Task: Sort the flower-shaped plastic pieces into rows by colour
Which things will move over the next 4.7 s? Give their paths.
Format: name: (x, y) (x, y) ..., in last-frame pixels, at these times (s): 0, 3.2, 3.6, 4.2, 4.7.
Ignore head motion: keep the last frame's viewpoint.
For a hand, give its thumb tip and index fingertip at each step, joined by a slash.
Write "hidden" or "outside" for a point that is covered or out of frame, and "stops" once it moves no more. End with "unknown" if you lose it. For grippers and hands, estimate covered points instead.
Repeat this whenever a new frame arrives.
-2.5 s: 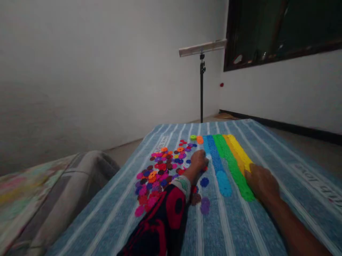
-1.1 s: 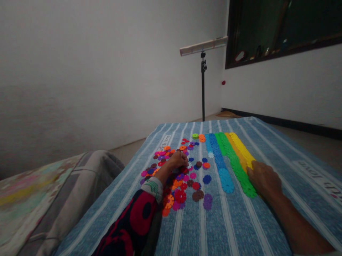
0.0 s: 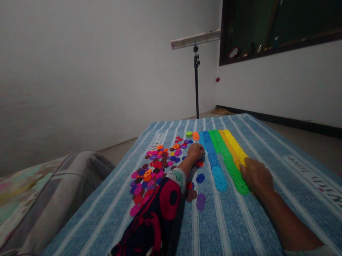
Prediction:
left hand: (202, 153)/(204, 153) (171, 177)/(170, 176) (166, 178)/(169, 173) (188, 161)/(191, 158) (202, 154)/(206, 152)

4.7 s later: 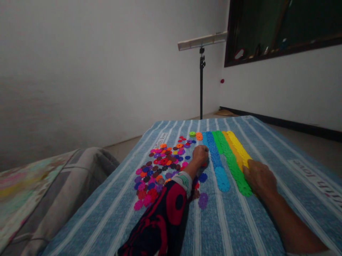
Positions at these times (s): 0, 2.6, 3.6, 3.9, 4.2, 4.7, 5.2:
left hand: (205, 154)/(209, 152) (146, 186)/(144, 186) (202, 155)/(207, 154) (203, 153)/(206, 151) (200, 154)/(203, 151) (201, 154)/(205, 151) (192, 165)/(193, 164)
right hand: (244, 167)/(248, 169) (248, 168)/(252, 177) (244, 167)/(248, 169) stops

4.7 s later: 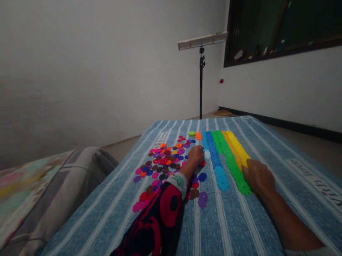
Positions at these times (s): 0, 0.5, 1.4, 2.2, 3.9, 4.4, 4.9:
left hand: (201, 154)/(204, 151) (192, 164)/(193, 164) (163, 176)/(164, 177) (163, 180)/(163, 175) (189, 187)/(186, 176) (187, 187)/(185, 183) (184, 188)/(182, 184)
right hand: (243, 166)/(247, 168) (244, 167)/(247, 169) (247, 167)/(251, 173) (247, 167)/(252, 174) unknown

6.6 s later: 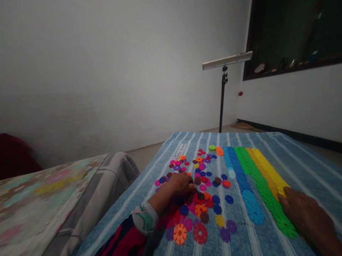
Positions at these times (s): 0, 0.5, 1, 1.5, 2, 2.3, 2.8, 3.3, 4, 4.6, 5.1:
orange flower-shaped plastic piece: (183, 158) (189, 158) (194, 159) (200, 159) (200, 158) (200, 158) (220, 149) (220, 151) stops
left hand: (194, 185)/(190, 182) (183, 159)/(184, 159) unknown

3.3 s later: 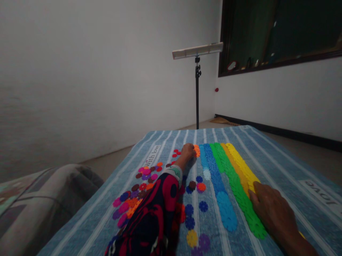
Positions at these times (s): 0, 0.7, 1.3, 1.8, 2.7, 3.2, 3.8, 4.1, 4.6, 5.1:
left hand: (193, 154)/(194, 150) (182, 163)/(183, 161) (183, 166)/(182, 166) (175, 165)/(175, 165) (176, 161)/(177, 160) (186, 153)/(186, 152) (191, 156)/(191, 156) (190, 159)/(192, 160) (184, 163)/(187, 160) (160, 194)/(167, 192)

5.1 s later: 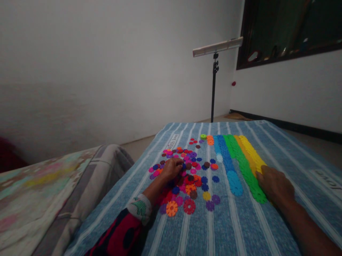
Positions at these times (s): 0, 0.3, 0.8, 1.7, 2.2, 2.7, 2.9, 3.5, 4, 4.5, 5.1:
left hand: (180, 167)/(185, 166) (173, 173)/(179, 171) (168, 171)/(174, 167) stops
right hand: (258, 173)/(261, 176) (259, 172)/(264, 178) (262, 172)/(264, 177) (204, 191)/(203, 186) (174, 197)/(174, 190) (182, 190)/(186, 190) (190, 181)/(193, 185) (189, 184)/(191, 185) (196, 177)/(197, 180) (196, 180)/(197, 183) (217, 177)/(215, 179)

